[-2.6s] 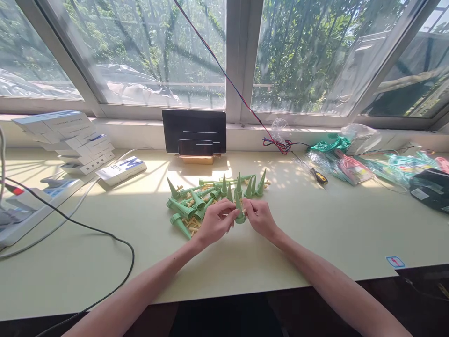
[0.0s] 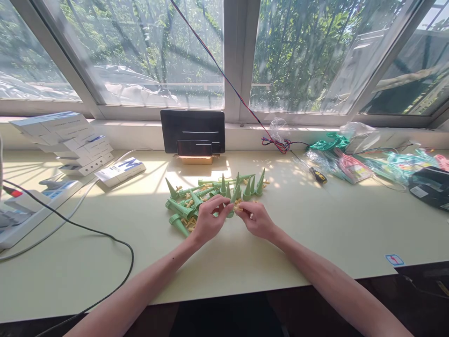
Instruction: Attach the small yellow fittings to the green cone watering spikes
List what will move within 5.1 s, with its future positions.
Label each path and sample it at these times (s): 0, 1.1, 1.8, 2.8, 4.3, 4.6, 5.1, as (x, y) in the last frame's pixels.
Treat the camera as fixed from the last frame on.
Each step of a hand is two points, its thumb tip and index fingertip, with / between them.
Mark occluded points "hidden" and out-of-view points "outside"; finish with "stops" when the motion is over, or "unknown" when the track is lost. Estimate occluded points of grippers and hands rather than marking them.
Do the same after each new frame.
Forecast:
green cone watering spike: (232, 205) (231, 205) (237, 203) (232, 206) (232, 203) (234, 212) (236, 227)
left hand: (233, 205)/(232, 206) (234, 205)/(231, 207) (233, 208)/(236, 207) (233, 206)/(231, 207) (234, 204)/(233, 196) (237, 213)/(235, 202) (235, 220)/(233, 226)
right hand: (236, 210)/(249, 218) (239, 209)/(248, 218) (235, 211)/(242, 220) (235, 211)/(249, 218) (235, 207)/(237, 212) (253, 189)/(253, 202) (251, 191)/(254, 209)

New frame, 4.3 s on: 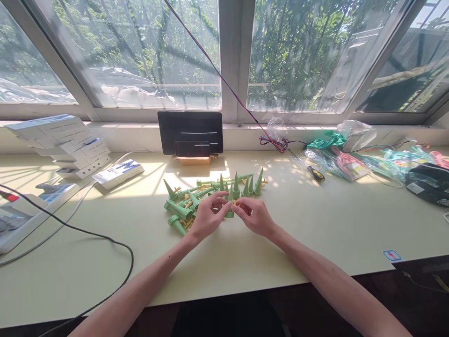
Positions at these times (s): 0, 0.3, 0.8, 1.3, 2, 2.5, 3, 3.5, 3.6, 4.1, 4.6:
green cone watering spike: (230, 203) (232, 212) (234, 227) stops
left hand: (233, 204)/(231, 196) (236, 213)/(234, 202) (234, 220)/(232, 226) (233, 210)/(235, 213) (231, 213)/(230, 222) (230, 214)/(230, 223) (231, 213)/(229, 221) (231, 212)/(231, 217) (230, 212)/(230, 218) (228, 211)/(227, 219) (226, 210)/(231, 212)
right hand: (234, 207)/(236, 212) (252, 189)/(252, 201) (249, 191)/(253, 208) (248, 192)/(250, 208) (247, 193)/(250, 210) (244, 195)/(248, 213) (243, 196)/(247, 215) (241, 199)/(246, 217) (239, 202)/(246, 218) (235, 206)/(240, 219) (236, 206)/(240, 218)

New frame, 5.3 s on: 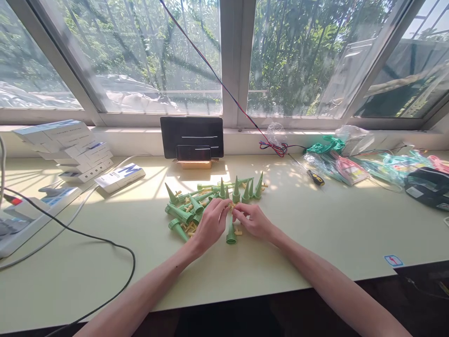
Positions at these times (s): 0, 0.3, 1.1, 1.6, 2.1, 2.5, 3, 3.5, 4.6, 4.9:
left hand: (228, 208)/(234, 205) (229, 209)/(238, 205) (231, 210)/(234, 213) (235, 215)/(238, 215) (230, 205)/(229, 213) (227, 202)/(225, 215) (225, 201)/(221, 216) (227, 207)/(221, 219) (228, 207)/(227, 211) (229, 209)/(230, 205)
right hand: (235, 212)/(233, 221) (238, 204)/(235, 206) (239, 203)/(239, 215) (238, 203)/(239, 217) (239, 201)/(240, 212) (241, 200)/(249, 217) (241, 200)/(249, 224) (243, 202)/(240, 212) (234, 211)/(233, 211) (235, 208)/(236, 208)

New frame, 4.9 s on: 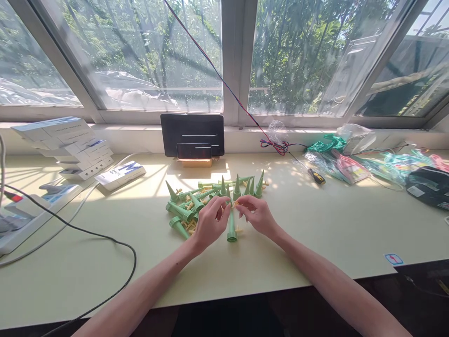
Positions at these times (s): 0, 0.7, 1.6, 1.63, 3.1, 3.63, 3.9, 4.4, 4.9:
green cone watering spike: (232, 228) (232, 228) (232, 230) (232, 230) (235, 218) (229, 209) (226, 206) (226, 205) (223, 201)
left hand: (229, 207)/(231, 203) (233, 212)/(237, 212) (240, 227)/(239, 231) (240, 227)/(238, 232) (236, 218)/(238, 221) (228, 205)/(231, 202) (226, 204)/(229, 201) stops
right hand: (236, 206)/(237, 207) (237, 205)/(237, 204) (236, 206)/(237, 206) (236, 206)/(237, 206) (239, 202)/(239, 203) (239, 201)/(239, 202) (239, 201)/(239, 202) (240, 202)/(239, 203) (242, 199)/(242, 200)

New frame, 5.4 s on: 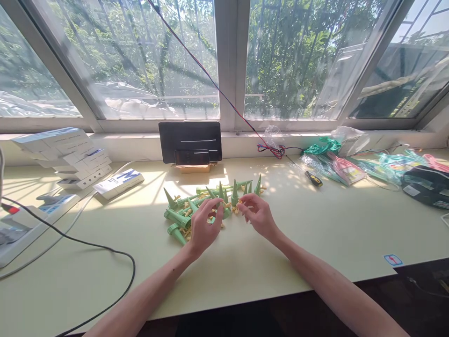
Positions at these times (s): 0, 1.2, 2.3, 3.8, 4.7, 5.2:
small yellow fitting: (239, 205) (240, 203) (238, 205) (232, 211) stops
left hand: (222, 207)/(224, 202) (232, 215)/(230, 202) (229, 212)/(223, 191) (229, 206)/(226, 213) stops
right hand: (239, 205)/(241, 203) (242, 203)/(240, 202) (239, 206)/(238, 205) (235, 212)/(234, 212) (234, 214)/(231, 215) (233, 215)/(231, 215)

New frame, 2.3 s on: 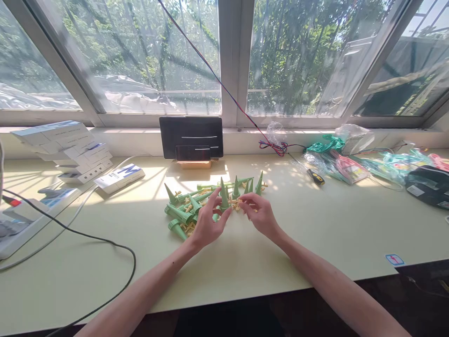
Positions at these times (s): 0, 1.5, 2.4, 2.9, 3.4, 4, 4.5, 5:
small yellow fitting: (239, 202) (233, 208) stops
left hand: (230, 209)/(224, 188) (230, 203)/(227, 210) stops
right hand: (240, 203)/(239, 202) (236, 209)/(235, 209) (235, 211)/(232, 212) (234, 212)/(232, 212) (234, 211)/(234, 214) (234, 212)/(232, 212) (236, 209)/(236, 218) (234, 213)/(233, 214)

